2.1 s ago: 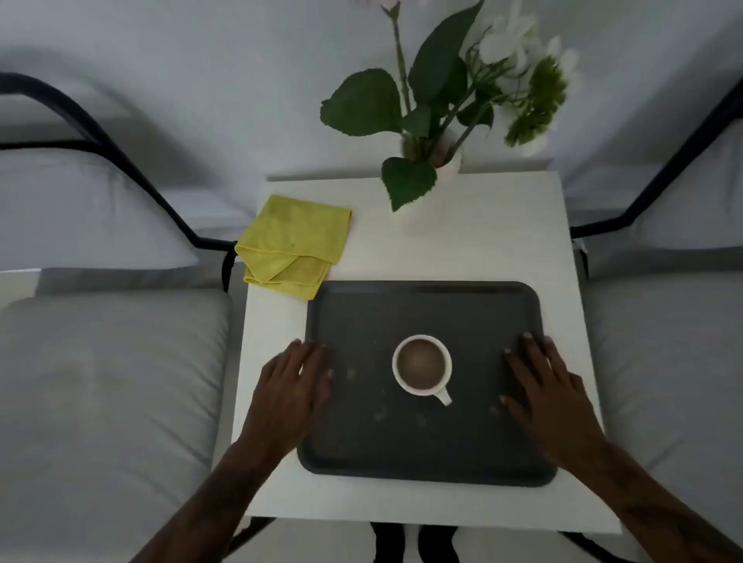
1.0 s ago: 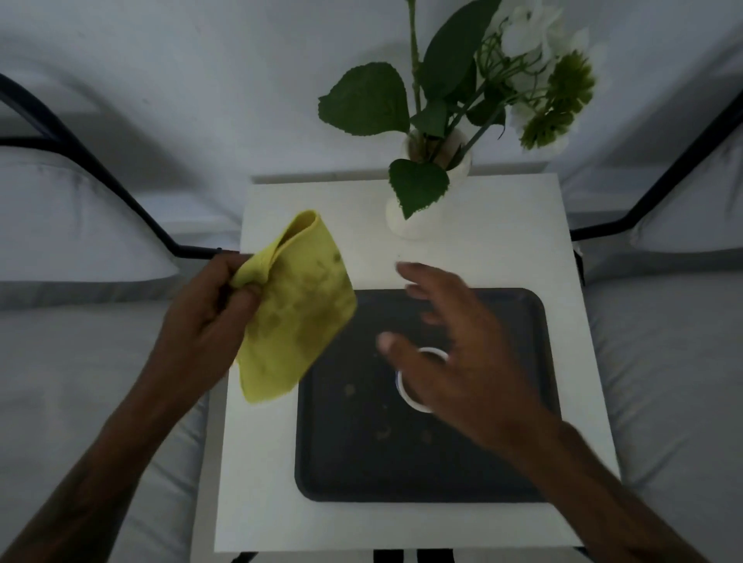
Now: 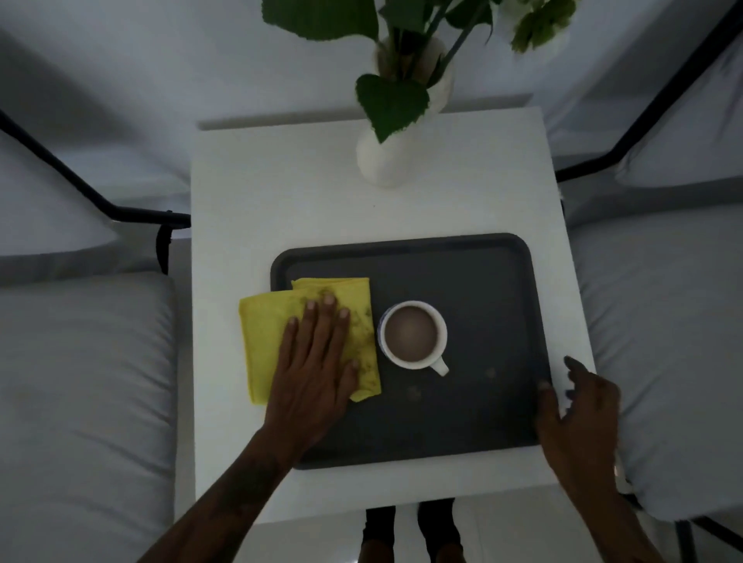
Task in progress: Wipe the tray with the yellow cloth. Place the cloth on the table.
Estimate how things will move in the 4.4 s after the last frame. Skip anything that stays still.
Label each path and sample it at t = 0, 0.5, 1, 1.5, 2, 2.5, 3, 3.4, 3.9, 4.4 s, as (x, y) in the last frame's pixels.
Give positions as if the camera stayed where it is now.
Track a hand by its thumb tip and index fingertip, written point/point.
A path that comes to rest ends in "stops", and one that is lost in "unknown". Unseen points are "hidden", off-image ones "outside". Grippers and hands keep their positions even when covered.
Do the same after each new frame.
yellow cloth: (311, 340) (370, 419) (491, 388) (492, 363) (386, 437) (329, 303) (349, 283) (303, 347) (273, 363) (574, 481)
left hand: (350, 359)/(339, 312) (410, 434)/(392, 387) (524, 397)/(509, 354) (521, 375)/(511, 332) (413, 455)/(408, 406) (358, 313)/(359, 272) (363, 305)/(376, 265) (307, 365)/(277, 340) (258, 383)/(250, 378) (579, 510)/(563, 488)
right hand: (536, 389)/(552, 364) (540, 379)/(556, 387) (544, 379)/(555, 384) (545, 377)/(549, 380) (547, 380)/(542, 359) (548, 382)/(543, 358) (549, 382)/(544, 359) (543, 384)/(552, 364) (429, 492)/(422, 468) (626, 522)/(605, 470)

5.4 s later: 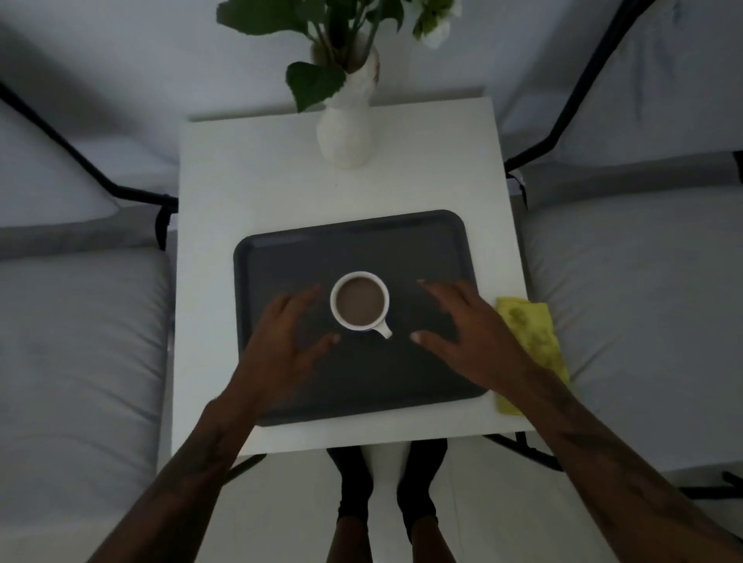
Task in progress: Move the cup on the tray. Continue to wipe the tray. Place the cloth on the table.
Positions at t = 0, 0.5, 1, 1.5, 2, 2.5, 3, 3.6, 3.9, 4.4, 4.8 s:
yellow cloth: (532, 352) (532, 352) (532, 352) (529, 359) (470, 335) (371, 313) (362, 328) (416, 354) (471, 389) (533, 353) (519, 354)
white and blue cup of coffee: (360, 302) (356, 301) (281, 278) stops
left hand: (333, 338)/(318, 289) (349, 333)/(341, 279) (280, 312)/(272, 257) (368, 369)/(363, 351) (425, 349)/(427, 343) (281, 407)/(255, 375) (277, 400)/(255, 370) (270, 399)/(245, 368) (438, 382)/(442, 373) (503, 344)/(498, 316) (487, 362)/(487, 311)
right hand: (413, 336)/(420, 281) (360, 329)/(371, 275) (292, 301)/(299, 250) (535, 370)/(560, 363) (460, 354)/(460, 327) (350, 355)/(344, 318) (331, 366)/(331, 331) (416, 386)/(398, 359) (501, 384)/(483, 361) (564, 357)/(555, 350) (551, 359)/(547, 352)

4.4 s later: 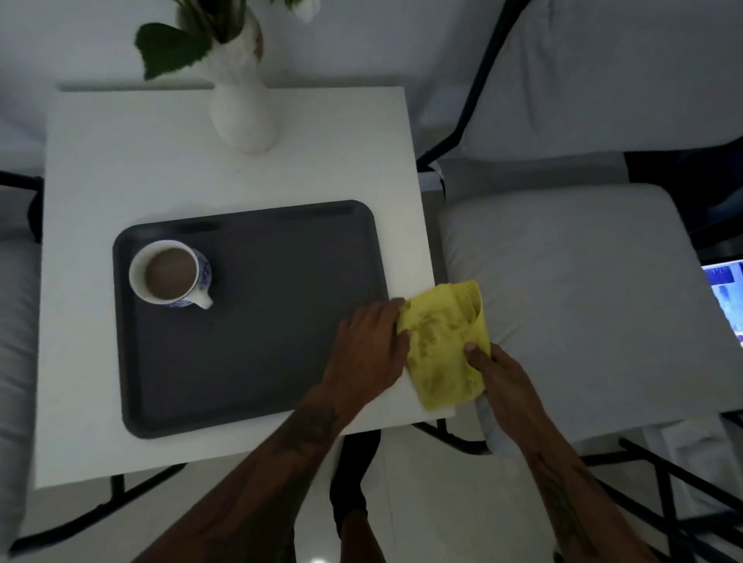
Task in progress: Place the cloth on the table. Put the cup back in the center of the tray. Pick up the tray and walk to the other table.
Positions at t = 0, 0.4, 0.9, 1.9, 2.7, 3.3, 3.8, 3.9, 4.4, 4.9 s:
yellow cloth: (443, 344) (434, 345) (419, 345) (420, 356) stops
white and blue cup of coffee: (169, 274) (169, 274) (169, 274) (149, 275) (227, 290) (227, 290) (172, 233) (125, 202) hidden hidden
dark gray tray: (253, 316) (253, 316) (253, 316) (253, 316) (253, 316) (234, 307) (151, 264) (95, 244) hidden hidden
left hand: (404, 336)/(403, 309) (391, 355)/(392, 304) (382, 364)/(376, 329) (149, 312)/(139, 257) (135, 330)/(115, 299) (143, 364)/(110, 304) outside outside unknown
right hand: (464, 347)/(458, 340) (454, 349)/(452, 343) (439, 368)/(459, 347) (152, 306)/(169, 247) (311, 301)/(326, 265) (339, 311)/(343, 262) (342, 281)/(347, 199) (348, 263)/(350, 167) unknown

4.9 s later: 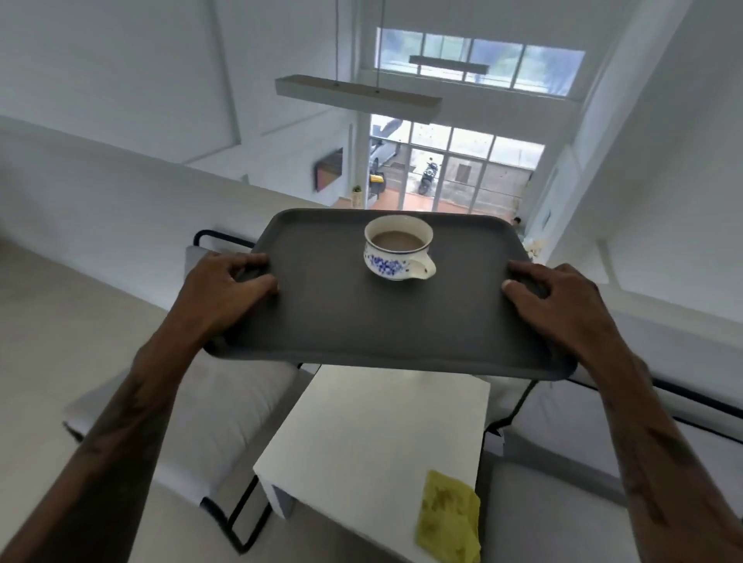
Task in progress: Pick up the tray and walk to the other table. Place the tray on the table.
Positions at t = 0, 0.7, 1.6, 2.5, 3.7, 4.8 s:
white and blue cup of coffee: (398, 247) outside hidden hidden hidden hidden
dark gray tray: (391, 288) outside hidden hidden hidden hidden
left hand: (273, 277)/(268, 252) outside unknown
right hand: (507, 279)/(510, 257) (38, 318)/(90, 266) unknown

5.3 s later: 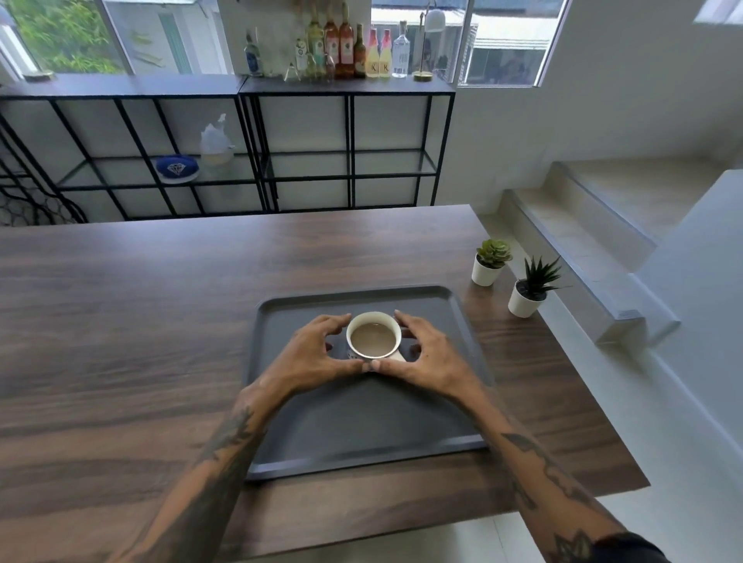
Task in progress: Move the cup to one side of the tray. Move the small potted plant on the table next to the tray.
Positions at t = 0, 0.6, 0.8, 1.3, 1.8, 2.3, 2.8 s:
light green rosette succulent in white pot: (490, 262) (490, 262) (490, 262) (487, 262) (471, 223) (214, 270) (56, 412)
dark spiky succulent in white pot: (531, 290) (531, 290) (531, 290) (531, 289) (527, 249) (296, 227) (162, 315)
left hand: (369, 368)/(355, 317) (351, 363)/(347, 313) (348, 291)/(352, 261) (490, 286)/(466, 245) (479, 238)/(462, 216) (235, 292)/(214, 274) (96, 436)/(55, 421)
right hand: (373, 364)/(394, 312) (370, 358)/(386, 308) (466, 317)/(470, 301) (515, 309)/(535, 280) (509, 260)/(522, 243) (288, 257)/(290, 240) (178, 332)/(198, 290)

